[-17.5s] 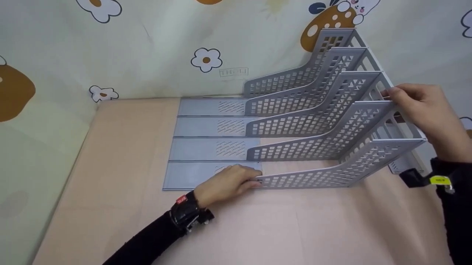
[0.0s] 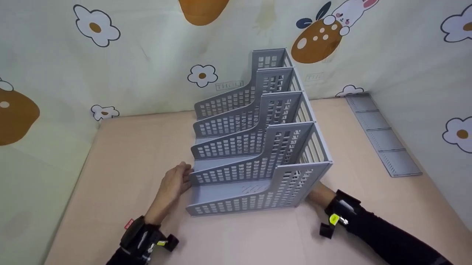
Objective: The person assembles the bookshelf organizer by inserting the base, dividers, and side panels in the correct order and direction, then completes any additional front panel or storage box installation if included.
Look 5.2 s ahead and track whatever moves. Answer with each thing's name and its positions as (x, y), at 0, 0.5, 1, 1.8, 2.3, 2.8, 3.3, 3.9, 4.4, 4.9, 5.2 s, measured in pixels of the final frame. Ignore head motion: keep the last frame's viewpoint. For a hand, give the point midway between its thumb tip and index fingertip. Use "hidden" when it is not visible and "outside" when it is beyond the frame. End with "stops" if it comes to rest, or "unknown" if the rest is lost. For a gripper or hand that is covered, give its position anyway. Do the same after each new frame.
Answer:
gray perforated divider rack: hidden (262, 144) (262, 144) (276, 137) (277, 138) (263, 133) (252, 139) (236, 137) (233, 137) stops
large gray base panel: hidden (231, 163) (231, 164) (234, 151) (234, 145) (207, 131) (197, 122) (188, 120) (184, 122) stops

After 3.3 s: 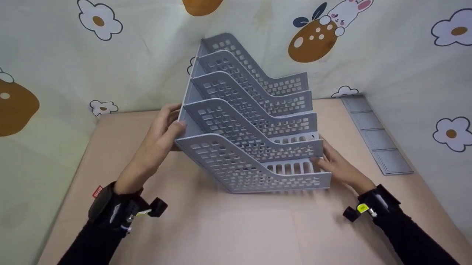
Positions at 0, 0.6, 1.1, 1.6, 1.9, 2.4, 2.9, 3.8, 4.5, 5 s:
gray perforated divider rack: (247, 129) (232, 127) (228, 127) stops
large gray base panel: (195, 110) (187, 109) (183, 110) stops
narrow gray front panel: (375, 132) (375, 132) (375, 132) (375, 132) (375, 132) (377, 132) (376, 134) (331, 145) (315, 136) (304, 127)
left hand: (182, 116) (181, 112) (174, 112) (171, 106) (172, 105) (177, 89) (179, 85) stops
right hand: (308, 145) (277, 161) (276, 161) (278, 160) (288, 152) (370, 142) (377, 149) (336, 153) (321, 138) (311, 129)

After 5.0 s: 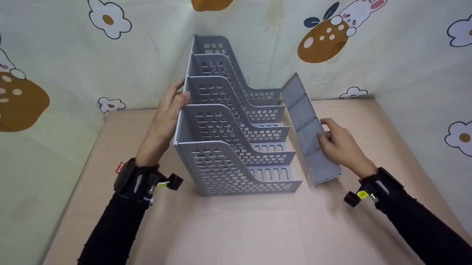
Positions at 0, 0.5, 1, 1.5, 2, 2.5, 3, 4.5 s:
narrow gray front panel: (310, 129) (309, 128) (309, 128) (307, 126) (307, 125) (302, 125) (301, 125) (295, 126)
right hand: (316, 131) (314, 130) (313, 129) (308, 124) (305, 120) (301, 120) (299, 121) (295, 124)

